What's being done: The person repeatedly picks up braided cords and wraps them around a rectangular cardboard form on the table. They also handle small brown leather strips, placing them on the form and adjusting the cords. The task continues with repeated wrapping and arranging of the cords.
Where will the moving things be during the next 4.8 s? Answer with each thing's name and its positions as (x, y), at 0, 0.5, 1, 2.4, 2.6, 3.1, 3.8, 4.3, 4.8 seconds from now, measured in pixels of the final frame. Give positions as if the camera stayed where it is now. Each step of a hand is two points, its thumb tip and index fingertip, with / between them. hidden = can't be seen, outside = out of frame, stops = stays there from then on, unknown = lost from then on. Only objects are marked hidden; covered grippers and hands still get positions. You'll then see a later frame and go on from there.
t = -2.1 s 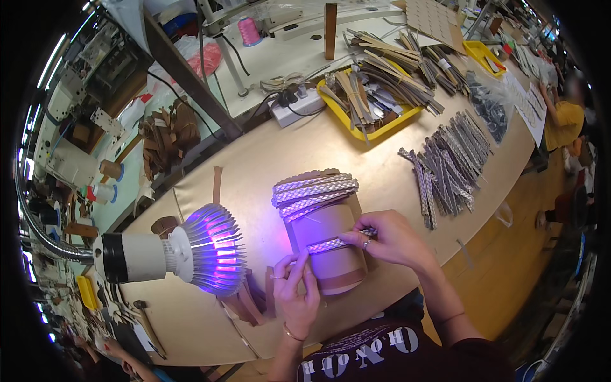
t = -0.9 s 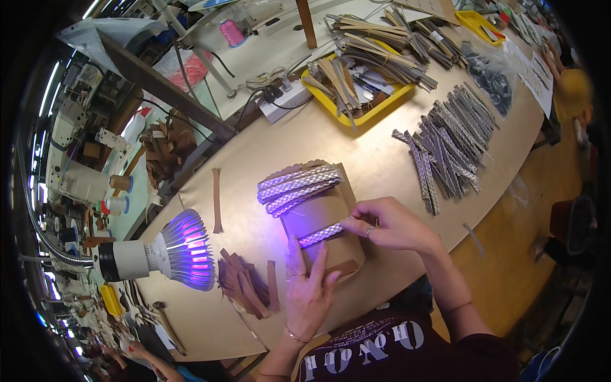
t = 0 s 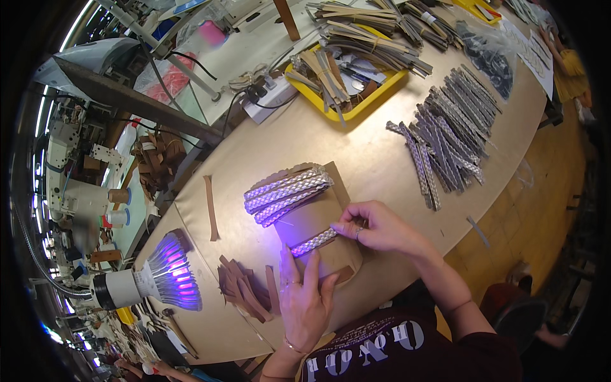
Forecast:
silver braided cord: (314, 242) (323, 230) (324, 196) (286, 319) (287, 322) (290, 307) (291, 303) (290, 290) (300, 262)
left hand: (330, 276)/(313, 252) (353, 257)/(320, 232) (334, 281)/(297, 273) (286, 315)/(268, 306) (288, 320)/(272, 306) (266, 316)/(260, 287) (267, 323)/(258, 296) (262, 305)/(256, 279) (272, 277)/(267, 253)
right hand: (333, 228)/(341, 229) (344, 211)/(355, 209) (359, 188)/(357, 196) (341, 302)/(322, 273) (329, 292)/(312, 266) (340, 283)/(339, 288) (338, 278)/(345, 275) (339, 277)/(344, 272) (350, 249)/(351, 248)

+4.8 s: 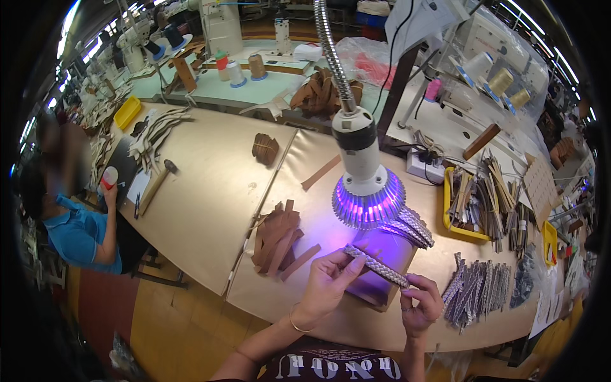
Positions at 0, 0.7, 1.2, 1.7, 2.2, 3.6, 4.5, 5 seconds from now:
silver braided cord: (378, 267) (384, 256) (377, 259) (372, 261) (386, 250) (395, 246) stops
left hand: (359, 258)/(365, 241) (365, 246)/(370, 233) (348, 249)/(353, 233) (332, 250)/(338, 234) (349, 243)/(347, 226) (310, 226)/(313, 218) (330, 278)/(333, 265) (335, 277)/(333, 268)
right hand: (398, 290)/(406, 289) (403, 287)/(413, 278) (401, 288)/(419, 270) (394, 284)/(418, 263) (409, 267)/(418, 257) (422, 279)/(426, 277) (395, 291)/(404, 285) (373, 300)/(381, 295)

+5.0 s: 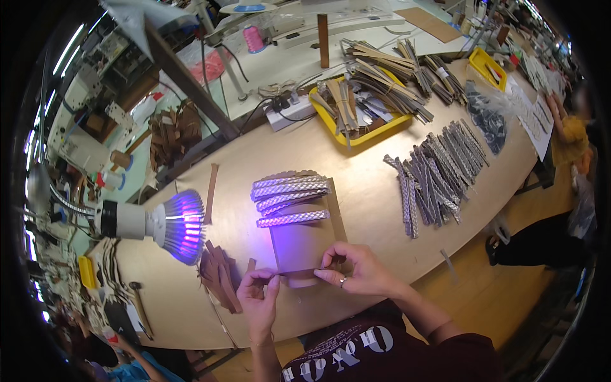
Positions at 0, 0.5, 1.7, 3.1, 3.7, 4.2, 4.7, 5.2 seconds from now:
silver braided cord: hidden hidden (407, 196) (404, 216) (395, 214) (304, 252) (268, 284) (308, 305)
brown leather strip: (299, 274) (303, 260) stops
left hand: (278, 277)/(270, 272) (256, 263)/(248, 253) (290, 278)/(282, 264) (404, 249)/(406, 227) (407, 266)/(412, 242) (299, 253)/(289, 244) (268, 293)/(252, 276) (290, 285)/(291, 272)
right hand: (320, 276)/(326, 265) (333, 203)/(335, 184) (401, 211)/(416, 207) (407, 210)/(405, 205) (454, 207)/(465, 178) (345, 275)/(340, 213) (289, 295)/(279, 275) (371, 176)/(368, 169)

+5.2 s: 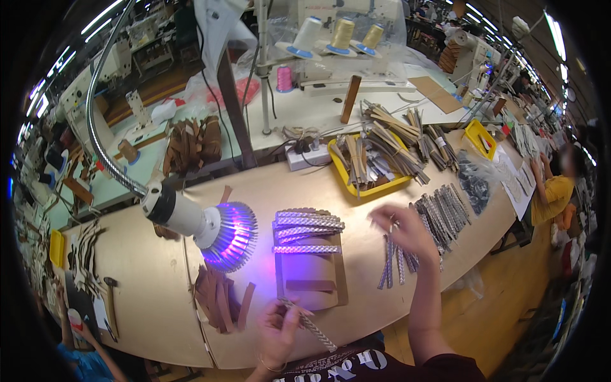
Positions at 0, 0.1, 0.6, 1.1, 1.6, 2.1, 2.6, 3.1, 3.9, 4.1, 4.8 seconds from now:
silver braided cord: (311, 328) (327, 331) (337, 309) (338, 310) (339, 309) (340, 310) (339, 310) (326, 284) (279, 268) (295, 290) (315, 279)
leather-backed braided strap: hidden hidden hidden hidden (372, 159) (379, 173) (371, 177) (371, 172) stops
left hand: (297, 308)/(298, 297) (318, 313)/(317, 302) (338, 303)/(338, 294) (338, 303)/(338, 294) (342, 302)/(342, 294) (341, 303)/(342, 295) (341, 303)/(341, 294) (303, 286)/(301, 274) (272, 281)/(263, 275) (303, 316)/(293, 305) (316, 306)/(304, 289)
right hand: (378, 222)/(375, 216) (392, 189)/(389, 183) (381, 174)/(384, 172) (350, 178)/(366, 160) (375, 165)/(378, 163) (387, 182)/(379, 176) (380, 192)/(375, 184) (360, 233)/(350, 223) (296, 256)/(293, 253) (286, 262)/(284, 269) (319, 277)/(322, 260)

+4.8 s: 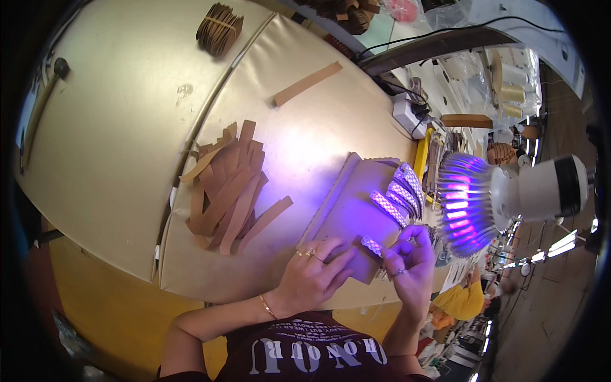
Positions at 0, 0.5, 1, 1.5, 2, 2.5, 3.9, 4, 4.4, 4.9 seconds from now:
silver braided cord: (374, 247) (367, 249) (367, 248) (366, 248) (368, 248) (367, 247) (348, 250) (347, 249) (355, 244) (353, 245)
left hand: (347, 270)/(354, 250) (350, 277)/(356, 253) (351, 277)/(359, 253) (354, 278)/(360, 250) (353, 277)/(357, 253) (353, 277)/(359, 252) (315, 259)/(326, 232) (314, 259)/(325, 232) (335, 282)/(353, 251) (341, 284)/(354, 253)
right hand: (383, 250)/(399, 237) (376, 253)/(392, 240) (376, 251)/(394, 240) (375, 251)/(396, 238) (379, 250)/(401, 237) (376, 250)/(400, 239) (367, 261)/(363, 262) (366, 260)/(362, 263) (370, 251)/(361, 258) (371, 254)/(359, 254)

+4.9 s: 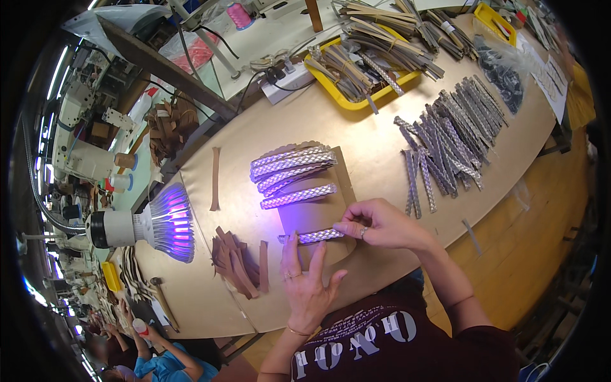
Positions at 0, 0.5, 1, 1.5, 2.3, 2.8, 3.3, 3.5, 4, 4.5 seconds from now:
silver braided cord: (314, 236) (314, 238) (311, 240) (323, 265) (291, 280) (299, 274) (293, 279) (293, 278) (301, 272) (313, 264)
brown leather strip: hidden hidden hidden hidden (289, 278) (294, 272) (289, 277) (290, 276) (296, 272) (306, 264)
left hand: (346, 268)/(322, 241) (345, 266)/(319, 244) (343, 263)/(317, 244) (324, 269)/(319, 261) (315, 283)/(319, 283) (320, 279)/(324, 274) (317, 280)/(316, 273) (316, 279)/(316, 273) (318, 279)/(321, 270) (332, 273)/(326, 263)
right hand: (337, 229)/(344, 231) (335, 229)/(340, 229) (332, 233)/(339, 230) (340, 258)/(348, 247) (340, 284)/(333, 276) (350, 278)/(345, 275) (344, 273)/(344, 272) (345, 273)/(343, 272) (347, 272)/(346, 271) (342, 266)/(341, 262)

